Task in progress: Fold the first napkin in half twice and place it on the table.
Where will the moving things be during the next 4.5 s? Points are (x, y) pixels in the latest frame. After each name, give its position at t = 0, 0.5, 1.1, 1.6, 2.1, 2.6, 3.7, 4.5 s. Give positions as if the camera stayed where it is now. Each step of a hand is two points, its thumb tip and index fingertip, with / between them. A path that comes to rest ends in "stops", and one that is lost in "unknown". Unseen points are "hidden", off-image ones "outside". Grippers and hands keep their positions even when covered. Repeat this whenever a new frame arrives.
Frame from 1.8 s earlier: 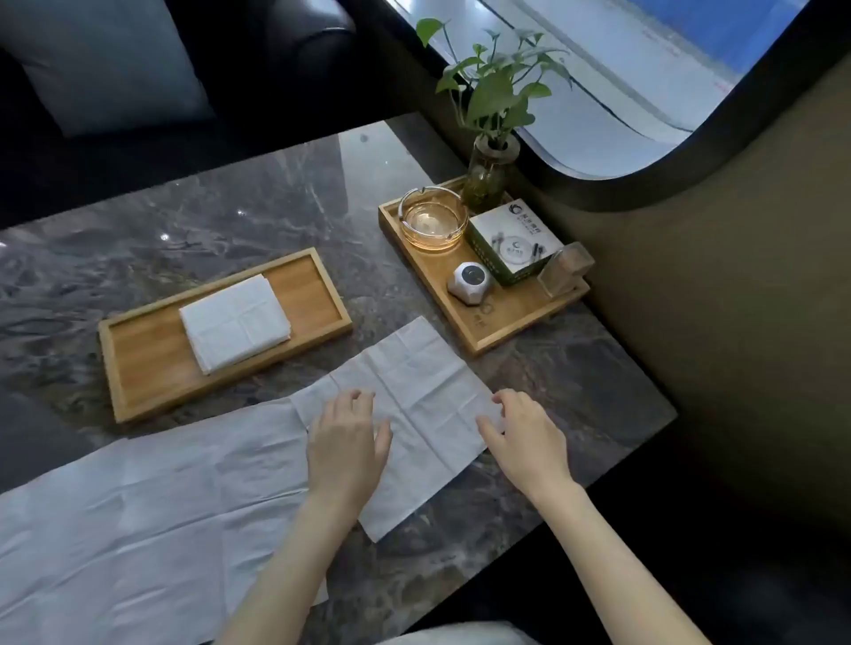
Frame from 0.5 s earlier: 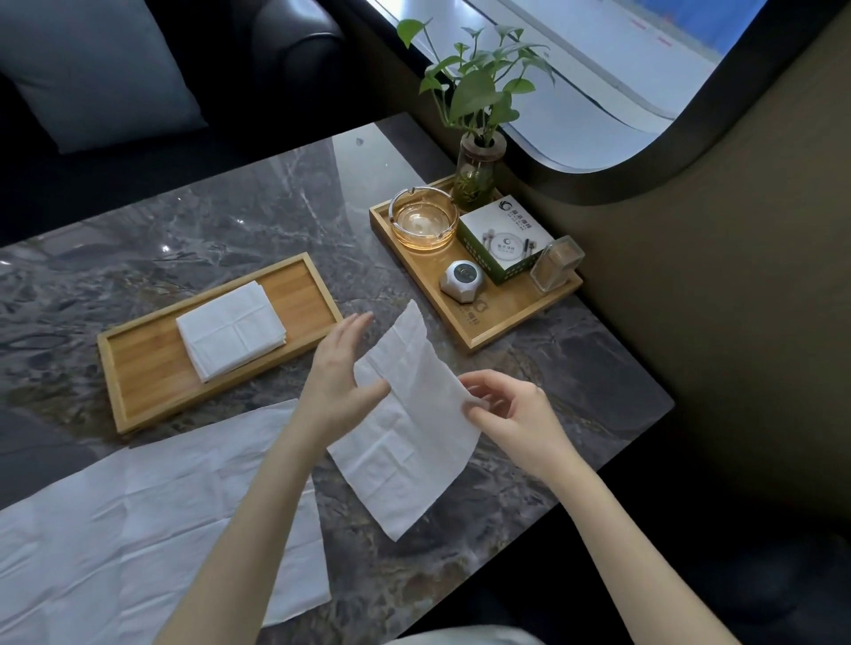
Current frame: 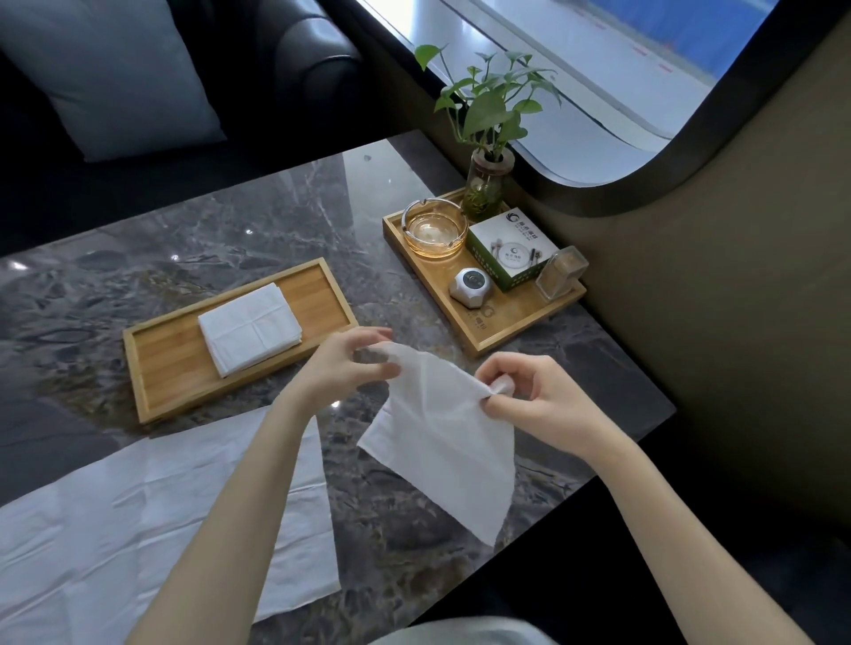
white paper napkin: (441, 436) (418, 403) (402, 418) (406, 450) (409, 454) (403, 452) (406, 454) (410, 468)
left hand: (406, 367)/(405, 355) (326, 415)/(346, 385) (340, 374)/(343, 376) (334, 437)/(348, 428) (320, 485)/(349, 466) (389, 474)/(376, 436) (425, 414)/(423, 398) (442, 402)/(442, 401)
right hand: (478, 402)/(472, 397) (510, 352)/(495, 331) (454, 352)/(452, 350) (471, 412)/(463, 404) (506, 442)/(475, 441) (422, 443)/(429, 401) (487, 459)/(495, 459) (478, 446)/(475, 451)

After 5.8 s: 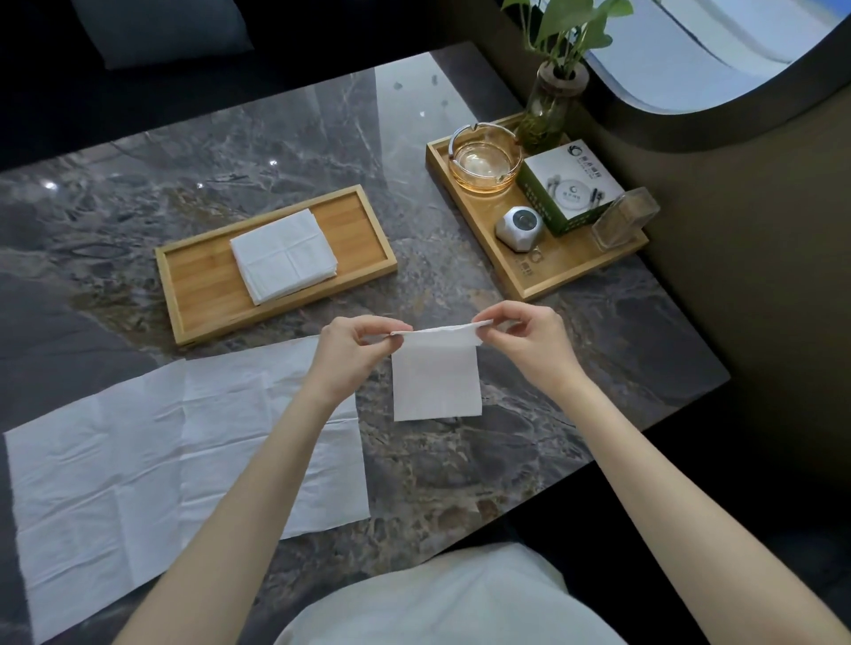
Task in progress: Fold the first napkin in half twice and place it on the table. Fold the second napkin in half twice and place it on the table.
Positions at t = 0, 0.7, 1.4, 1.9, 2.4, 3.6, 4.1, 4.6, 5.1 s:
white paper napkin: (436, 372) (436, 384) (435, 385) (438, 386) (439, 386) (431, 341) stops
left hand: (402, 337)/(412, 328) (414, 395)/(416, 366) (408, 405)/(399, 371) (406, 369)/(400, 343) (409, 368)/(402, 348) (307, 346)/(304, 323) (232, 388)/(217, 353) (236, 391)/(221, 360) (242, 400)/(226, 350)
right hand: (478, 328)/(474, 325) (483, 377)/(470, 355) (469, 394)/(469, 359) (479, 362)/(474, 340) (474, 364)/(469, 346) (376, 319)/(373, 300) (332, 362)/(341, 332) (333, 360)/(331, 355) (307, 363)/(300, 361)

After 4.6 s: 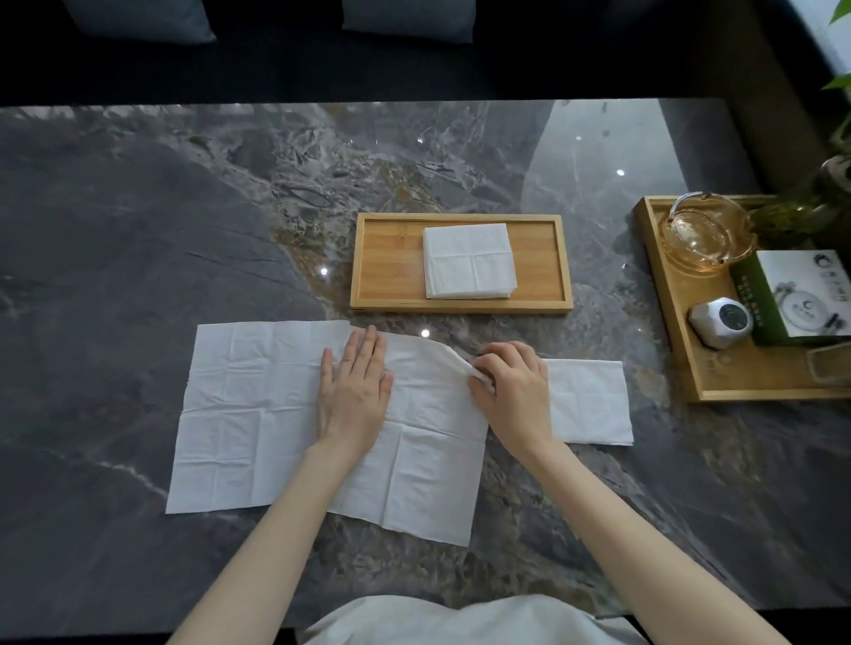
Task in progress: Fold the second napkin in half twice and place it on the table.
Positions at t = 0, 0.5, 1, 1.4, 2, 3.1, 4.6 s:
white paper napkin: (402, 428) (411, 437) (438, 455) (438, 460) (439, 458) (439, 461) (484, 450)
left hand: (386, 371)/(378, 334) (396, 385)/(394, 331) (374, 412)/(373, 413) (375, 482)/(383, 480) (431, 448)/(427, 413) (383, 487)/(388, 457) (476, 373)/(481, 363)
right hand: (477, 377)/(477, 372) (474, 381)/(471, 378) (512, 415)/(505, 407) (514, 478)/(507, 473) (450, 459)/(444, 418) (535, 497)/(516, 480) (529, 404)/(541, 378)

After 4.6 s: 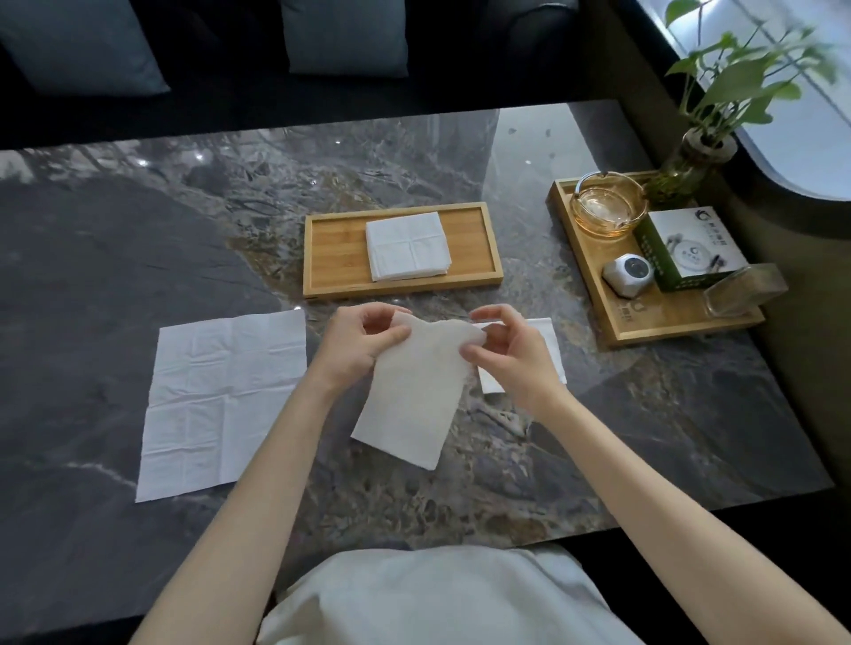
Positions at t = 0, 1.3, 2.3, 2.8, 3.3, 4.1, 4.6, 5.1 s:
white paper napkin: (420, 386) (414, 396) (411, 397) (415, 398) (416, 397) (404, 359) (401, 366) (386, 365)
left hand: (411, 326)/(415, 317) (377, 375)/(377, 371) (377, 410)/(371, 387) (379, 440)/(390, 410) (381, 441)/(389, 411) (369, 390)/(375, 360) (351, 388)/(360, 368) (244, 382)/(251, 367)
right hand: (461, 349)/(467, 323) (447, 364)/(450, 370) (456, 404)/(451, 375) (460, 423)/(449, 411) (458, 408)/(457, 410) (448, 389)/(447, 389) (434, 378)/(432, 379) (370, 347)/(367, 342)

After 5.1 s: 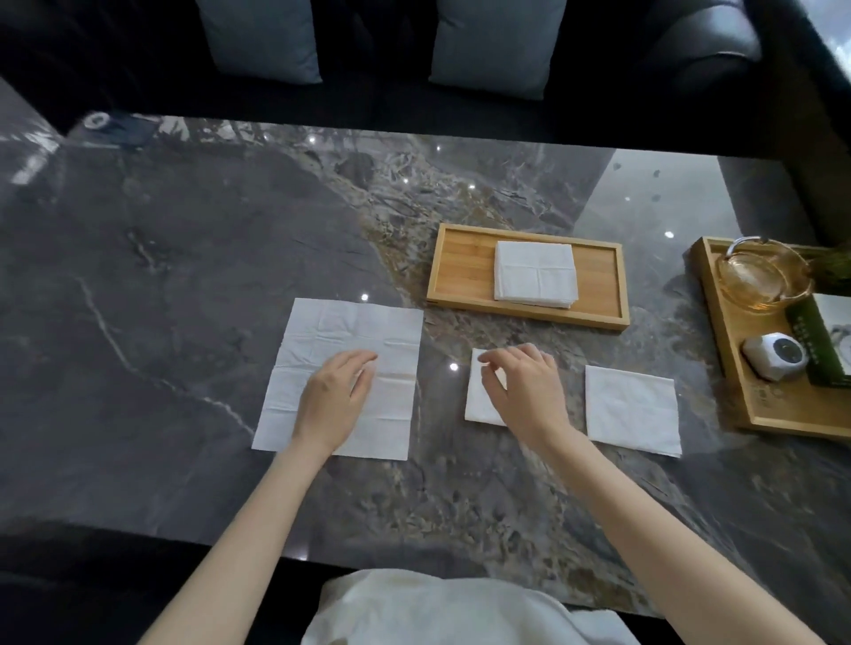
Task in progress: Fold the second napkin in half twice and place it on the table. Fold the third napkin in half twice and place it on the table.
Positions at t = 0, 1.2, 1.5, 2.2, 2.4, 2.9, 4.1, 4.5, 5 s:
white paper napkin: (343, 376) (346, 378) (340, 369) (347, 404) stops
left hand: (367, 367)/(372, 354) (296, 319)/(303, 296) (293, 321)/(298, 301) (260, 413)/(291, 402) (236, 416)/(280, 408) (344, 403)/(341, 370) (298, 423)/(287, 391) (384, 370)/(389, 367) (418, 370)/(414, 371)
right hand: (488, 364)/(483, 358) (408, 324)/(413, 319) (397, 324)/(400, 311) (407, 438)/(392, 429) (427, 443)/(400, 429) (357, 406)/(369, 379) (407, 447)/(414, 407) (409, 430)/(410, 428) (408, 437)/(410, 443)

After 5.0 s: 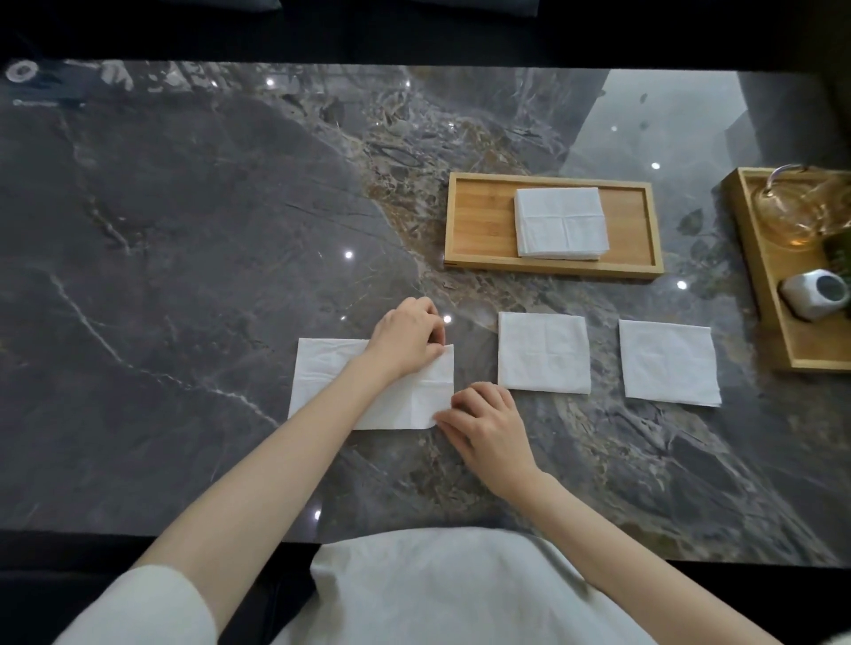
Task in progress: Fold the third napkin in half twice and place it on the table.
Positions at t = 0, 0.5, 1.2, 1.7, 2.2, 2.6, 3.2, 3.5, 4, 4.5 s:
white paper napkin: (374, 384) (403, 381) (424, 342) (424, 391) stops
left hand: (444, 340)/(439, 341) (425, 312)/(428, 297) (376, 363)/(381, 349) (380, 399)/(383, 384) (380, 367)/(384, 358) (409, 391)/(410, 360) (393, 404)/(378, 368) (409, 429)/(403, 397) (394, 436)/(382, 404) (404, 449)/(389, 400)
right hand: (442, 413)/(444, 417) (463, 368)/(466, 365) (464, 342)/(470, 334) (464, 393)/(465, 391) (455, 350)/(461, 361) (437, 384)/(429, 361) (454, 395)/(455, 358) (440, 452)/(429, 412) (471, 426)/(462, 408) (460, 408)/(464, 412)

